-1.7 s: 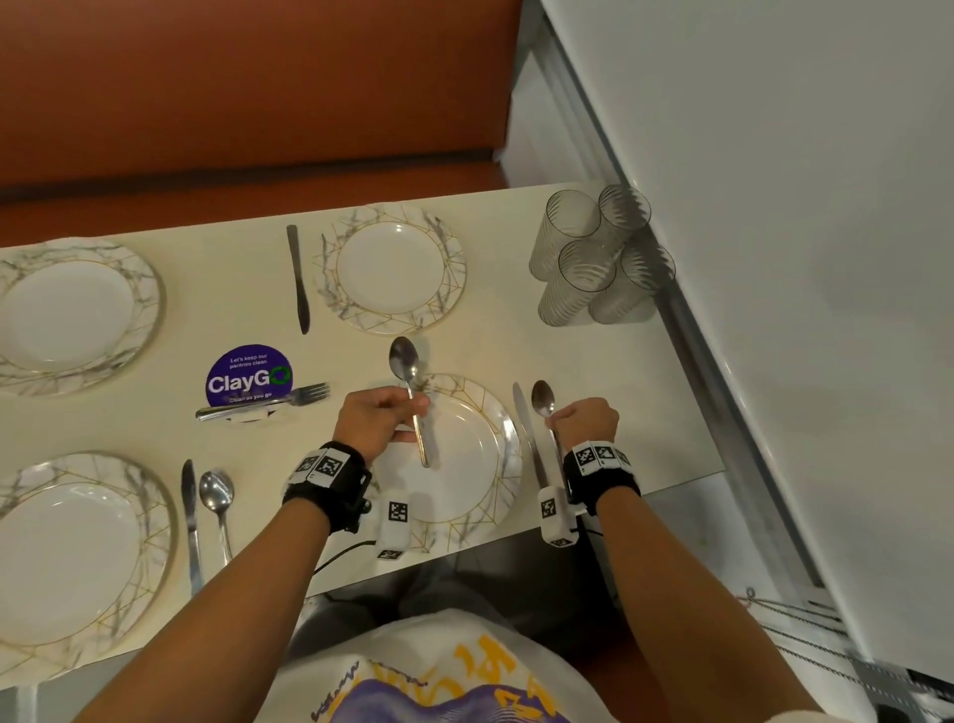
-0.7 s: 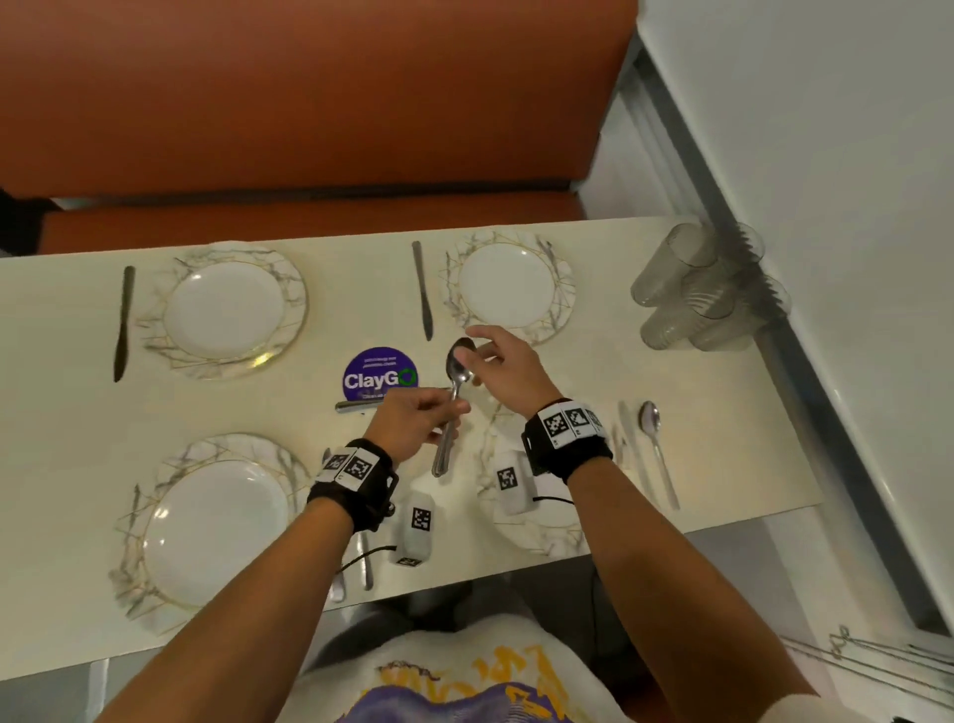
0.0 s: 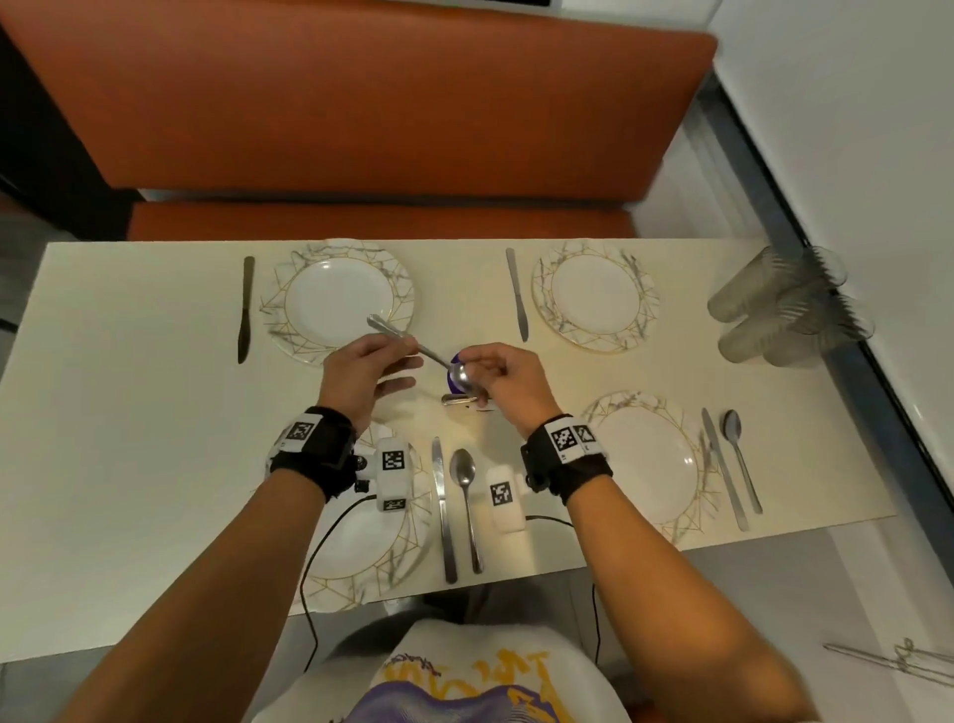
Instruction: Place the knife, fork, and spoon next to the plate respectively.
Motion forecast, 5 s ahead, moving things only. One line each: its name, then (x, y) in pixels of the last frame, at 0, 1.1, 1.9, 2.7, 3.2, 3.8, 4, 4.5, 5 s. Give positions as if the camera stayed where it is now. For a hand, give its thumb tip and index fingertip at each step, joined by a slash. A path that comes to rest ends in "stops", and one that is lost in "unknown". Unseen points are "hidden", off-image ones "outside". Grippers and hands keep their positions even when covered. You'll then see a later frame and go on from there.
silver spoon: (429, 355) (561, 332) (594, 329) (556, 322) (390, 334) (212, 309) (216, 308) stops
left hand: (412, 342)/(410, 345) (496, 306)/(495, 303) (495, 292)/(497, 295) (478, 288)/(478, 302) (388, 332)/(392, 334) (210, 309)/(215, 306) stops
right hand: (470, 371)/(462, 359) (556, 346)/(560, 345) (596, 344)/(597, 343) (554, 339)/(558, 339) (395, 350)/(394, 350) (343, 373)/(330, 371) (356, 371)/(343, 369) (362, 362)/(351, 359) (369, 368)/(356, 364)

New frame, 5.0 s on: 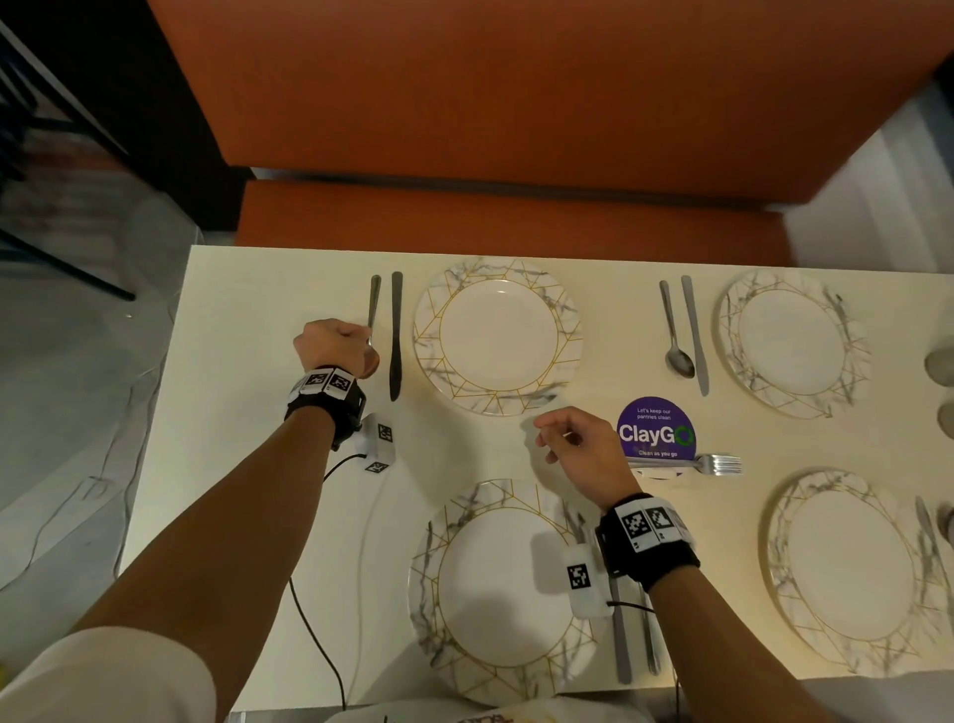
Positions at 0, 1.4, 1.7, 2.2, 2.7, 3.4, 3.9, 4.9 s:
silver fork: hidden hidden hidden hidden hidden (395, 546) (387, 575) hidden
silver fork: (683, 464) (670, 461) (679, 460) (692, 438) (582, 472) (510, 510) (515, 527) (550, 528)
left hand: (366, 332)/(363, 335) (664, 443)/(660, 439) (675, 465)/(670, 455) (694, 463)/(689, 456) (589, 494)/(579, 486) (393, 554)/(397, 553) (385, 584)/(386, 591) (455, 550)/(456, 555)
right hand: (548, 430)/(536, 426) (724, 460)/(721, 445) (732, 468)/(726, 460) (730, 422)/(723, 415) (602, 462)/(594, 447) (516, 508)/(508, 492) (520, 522)/(511, 510) (564, 524)/(553, 511)

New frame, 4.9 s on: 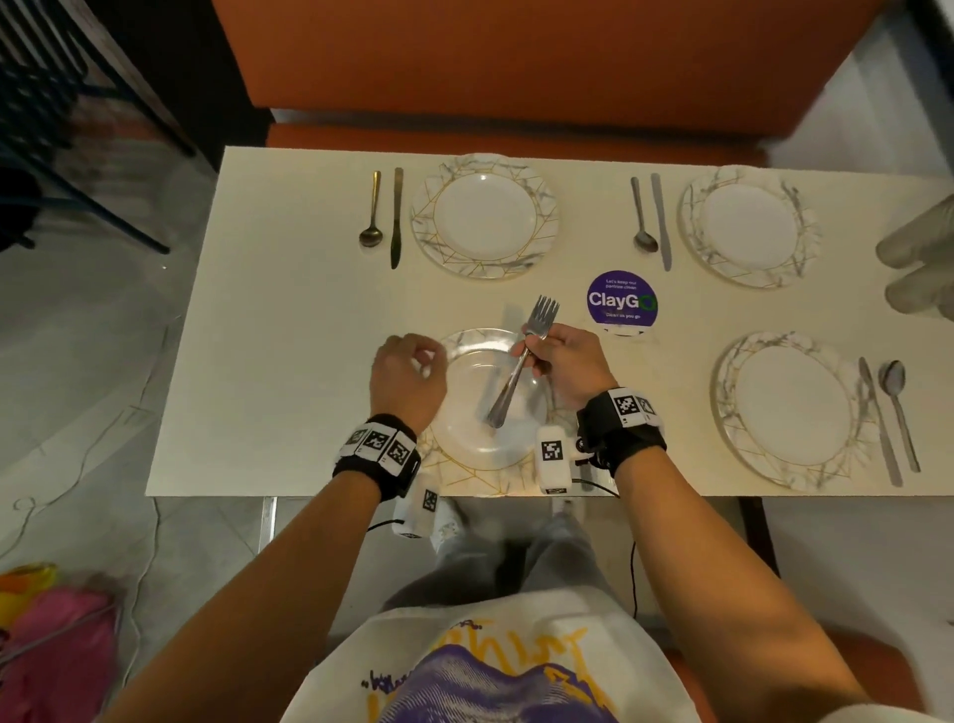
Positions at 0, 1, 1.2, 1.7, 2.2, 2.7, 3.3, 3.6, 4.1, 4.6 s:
silver fork: hidden (744, 350) (725, 370) (702, 405) (709, 408) (709, 425) stops
silver fork: (523, 359) (740, 354) (755, 361) (769, 382) (769, 384) (748, 360) (712, 319) (744, 306) (833, 252) (797, 248)
left hand: (439, 354)/(440, 357) (736, 357)/(728, 354) (711, 379)/(709, 377) (683, 410)/(691, 415) (690, 412)/(694, 418) (743, 384)/(734, 389) (705, 296)/(691, 302) (745, 289)/(728, 289) (840, 254)/(824, 249) (799, 238)/(795, 238)
right hand: (531, 341)/(523, 335) (752, 333)/(744, 327) (762, 345)/(758, 336) (780, 366)/(771, 358) (780, 369)/(773, 363) (756, 342)/(753, 334) (735, 337)/(730, 332) (756, 324)/(756, 323) (843, 268)/(847, 267) (841, 253)/(833, 252)

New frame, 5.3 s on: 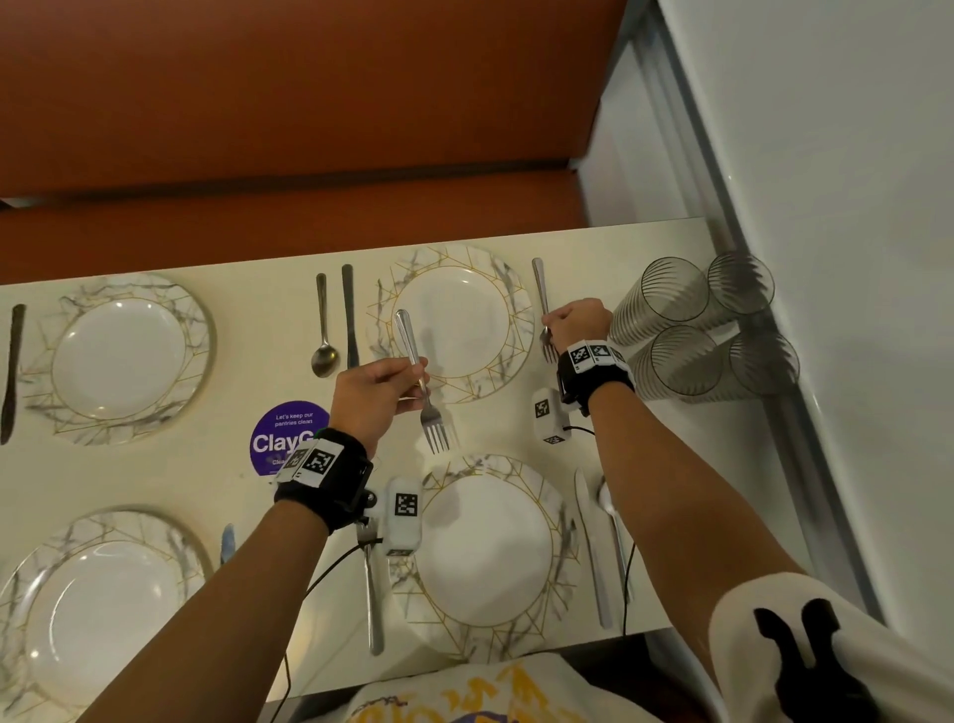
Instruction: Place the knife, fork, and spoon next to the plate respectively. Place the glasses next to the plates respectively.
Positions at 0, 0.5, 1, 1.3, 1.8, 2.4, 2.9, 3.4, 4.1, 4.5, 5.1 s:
silver fork: (420, 380) (385, 395) (278, 415) (197, 416) (220, 344) stops
ribbed clear drinking glass: (674, 365) (674, 365) (674, 365) (674, 365) (674, 365) (674, 365) (674, 365) (674, 365) (674, 365) (675, 351) (643, 374)
ribbed clear drinking glass: (750, 367) (750, 367) (750, 367) (750, 367) (750, 367) (750, 367) (750, 367) (750, 367) (750, 367) (726, 358) (719, 378)
left hand: (417, 370)/(422, 367) (383, 379)/(394, 373) (274, 425)/(277, 427) (187, 448)/(191, 441) (127, 468)/(139, 459) (132, 474)/(144, 466) (128, 470)/(140, 463) (168, 476)/(183, 469) (534, 430)/(543, 419) (675, 407)/(726, 336) (647, 422)/(680, 340)
right hand: (554, 319)/(550, 327) (481, 331)/(478, 332) (287, 385)/(281, 397) (188, 411)/(207, 402) (212, 343)/(222, 336) (221, 344)/(235, 335) (225, 339)/(235, 333) (259, 387)/(244, 382) (612, 427)/(597, 413) (732, 385)/(770, 326) (727, 406)/(764, 344)

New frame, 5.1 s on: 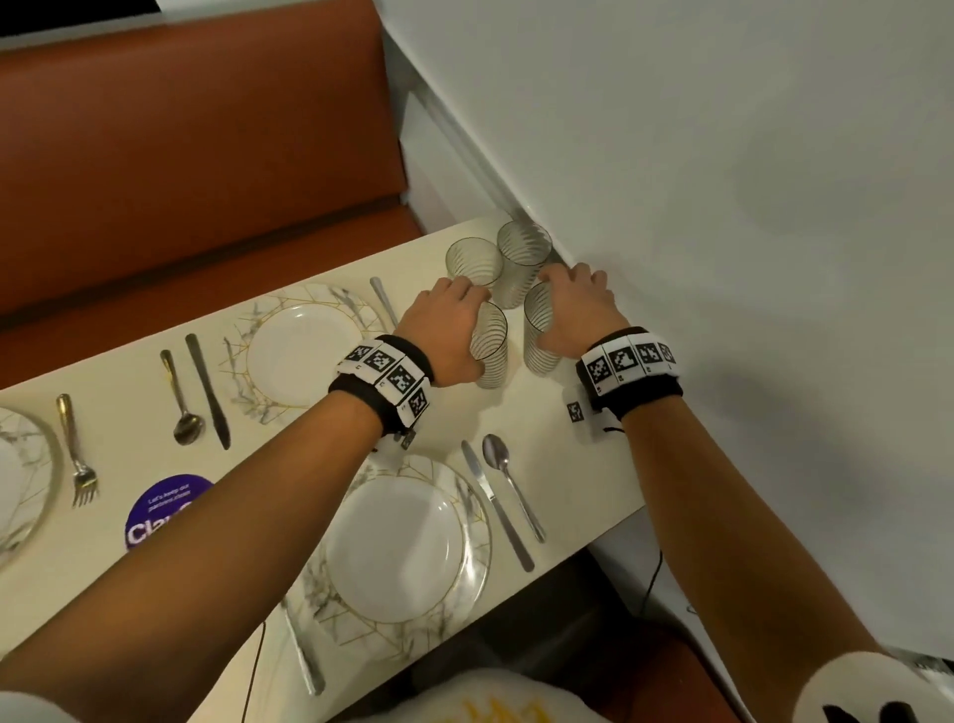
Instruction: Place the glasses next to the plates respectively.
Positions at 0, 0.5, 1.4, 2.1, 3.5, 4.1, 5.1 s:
ribbed clear drinking glass: (487, 343) (230, 430) outside outside hidden hidden outside
ribbed clear drinking glass: (541, 323) (321, 408) (15, 586) (36, 588) (28, 604) stops
ribbed clear drinking glass: (473, 262) (473, 262) (473, 262) (473, 262) (476, 274) (464, 282) (278, 420)
ribbed clear drinking glass: (520, 255) (520, 255) (520, 255) (520, 255) (512, 259) (501, 269) (417, 388)
left hand: (480, 371)/(483, 297) (218, 475)/(163, 401) outside outside (491, 296)/(457, 229) (482, 298)/(459, 239) (276, 464)/(223, 403)
right hand: (538, 337)/(549, 281) (278, 455)/(289, 365) outside outside (518, 281)/(527, 212) (506, 277)/(507, 219) (395, 437)/(395, 365)

